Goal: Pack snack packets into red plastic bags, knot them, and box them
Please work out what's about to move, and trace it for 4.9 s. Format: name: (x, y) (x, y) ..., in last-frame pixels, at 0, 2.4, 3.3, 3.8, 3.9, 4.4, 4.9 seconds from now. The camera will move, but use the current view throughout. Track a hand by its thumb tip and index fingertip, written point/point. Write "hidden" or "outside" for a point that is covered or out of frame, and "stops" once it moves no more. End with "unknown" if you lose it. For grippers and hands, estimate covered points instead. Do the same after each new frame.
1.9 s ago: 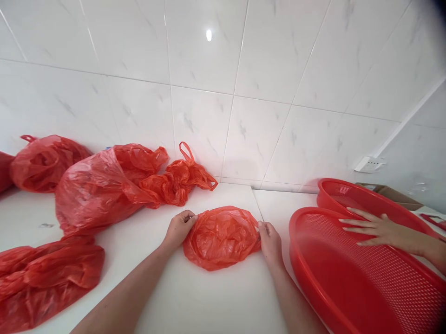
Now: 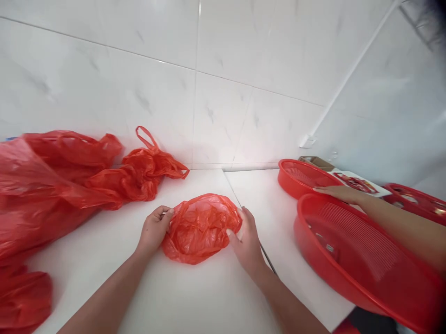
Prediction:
handful of red snack packets: (328, 247) (279, 202) (199, 224) stops
few small wrapped snacks: hidden (282, 224) (286, 210) (287, 202) (288, 200) (176, 221) (176, 221)
right hand: (232, 231)/(238, 210) (279, 210)/(273, 210) unknown

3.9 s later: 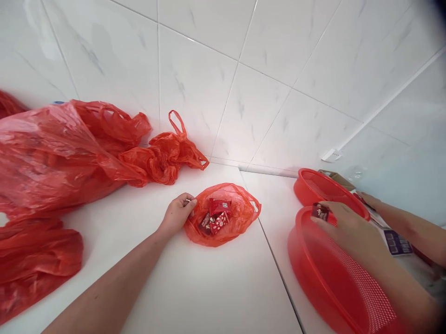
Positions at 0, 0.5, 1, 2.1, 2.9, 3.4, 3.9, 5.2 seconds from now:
small red plastic bag: (220, 214) (216, 215) (218, 216) (239, 208) (222, 209) (221, 199) (216, 201) (220, 207)
handful of red snack packets: (217, 216) (217, 216) (217, 216) (245, 210) hidden hidden hidden hidden
few small wrapped snacks: (320, 212) (214, 211) (214, 211) hidden hidden hidden hidden hidden
left hand: (198, 201)/(195, 205) (196, 200)/(194, 205) (193, 197)/(191, 203) (212, 152)/(200, 137) (177, 207)/(167, 175) (209, 179)/(208, 179) (204, 180)/(206, 182) (204, 183)/(205, 190)
right hand: (317, 219)/(318, 213) (226, 217)/(226, 199) (251, 210)/(255, 205) (289, 183)/(282, 191) (262, 200)/(262, 184) (244, 185)/(235, 183) (233, 188)/(225, 186) (252, 183)/(239, 184)

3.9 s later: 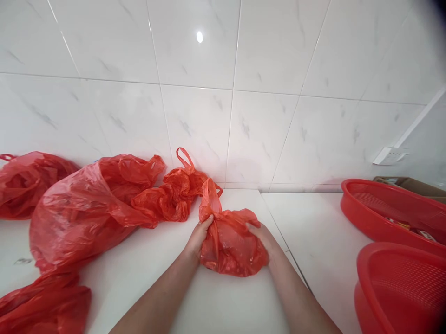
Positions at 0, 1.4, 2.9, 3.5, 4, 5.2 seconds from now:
small red plastic bag: (231, 241) (237, 250) (234, 260) (233, 275) (234, 274) (234, 271)
left hand: (215, 215)/(219, 216) (215, 219)/(217, 227) (215, 216)/(221, 221) (239, 242)/(238, 247) (233, 230)/(237, 223) (230, 235)/(230, 233)
right hand: (249, 224)/(240, 220) (274, 214)/(256, 217) (249, 224)/(246, 222) (234, 236)/(240, 247) (235, 229)/(234, 231) (239, 237)/(233, 231)

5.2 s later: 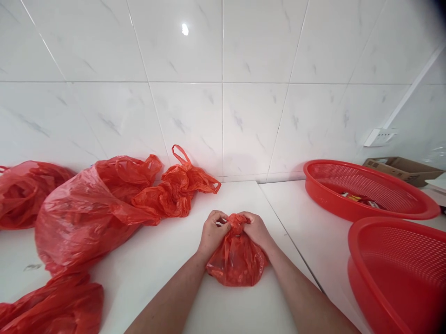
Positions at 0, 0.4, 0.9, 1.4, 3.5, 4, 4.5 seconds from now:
small red plastic bag: (237, 256) (237, 255) (236, 239) (234, 223) hidden hidden hidden
left hand: (230, 224)/(230, 222) (231, 224)/(234, 219) (211, 212)/(213, 207) (218, 214)/(212, 200) unknown
right hand: (239, 225)/(233, 220) (243, 224)/(236, 216) (263, 208)/(267, 204) (255, 208)/(252, 208) unknown

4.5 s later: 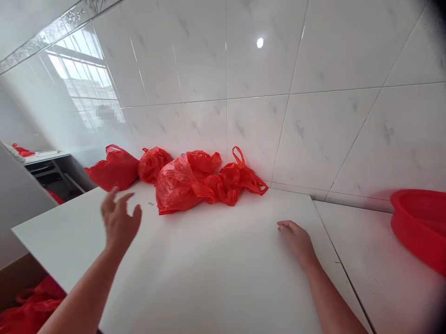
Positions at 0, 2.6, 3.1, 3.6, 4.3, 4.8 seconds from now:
empty red plastic bag: hidden (307, 218) (307, 216) (307, 214) (299, 217) (296, 216)
crumpled red plastic bag: (226, 186) (255, 187) (256, 192) (238, 188) (237, 202) (223, 196)
left hand: (142, 206)/(135, 195) (240, 202)/(242, 208) (257, 215)/(263, 206) (239, 199)/(238, 193) (235, 202)/(240, 196) (237, 209)/(235, 202)
right hand: (282, 227)/(278, 226) (338, 220)/(325, 220) unknown

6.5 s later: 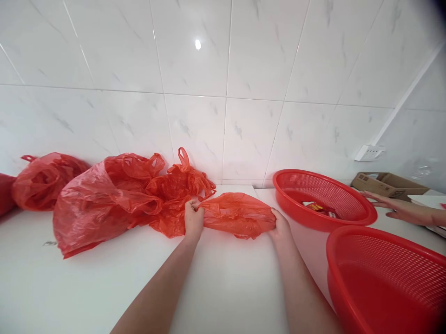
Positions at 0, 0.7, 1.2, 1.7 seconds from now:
empty red plastic bag: (237, 214) (232, 216) (225, 231) (234, 259)
left hand: (203, 209)/(200, 199) (214, 216)/(216, 218) (190, 207)/(189, 206) (211, 259)/(221, 239)
right hand: (269, 209)/(270, 210) (243, 211)/(240, 209) (243, 230)/(246, 233) (257, 273)/(249, 253)

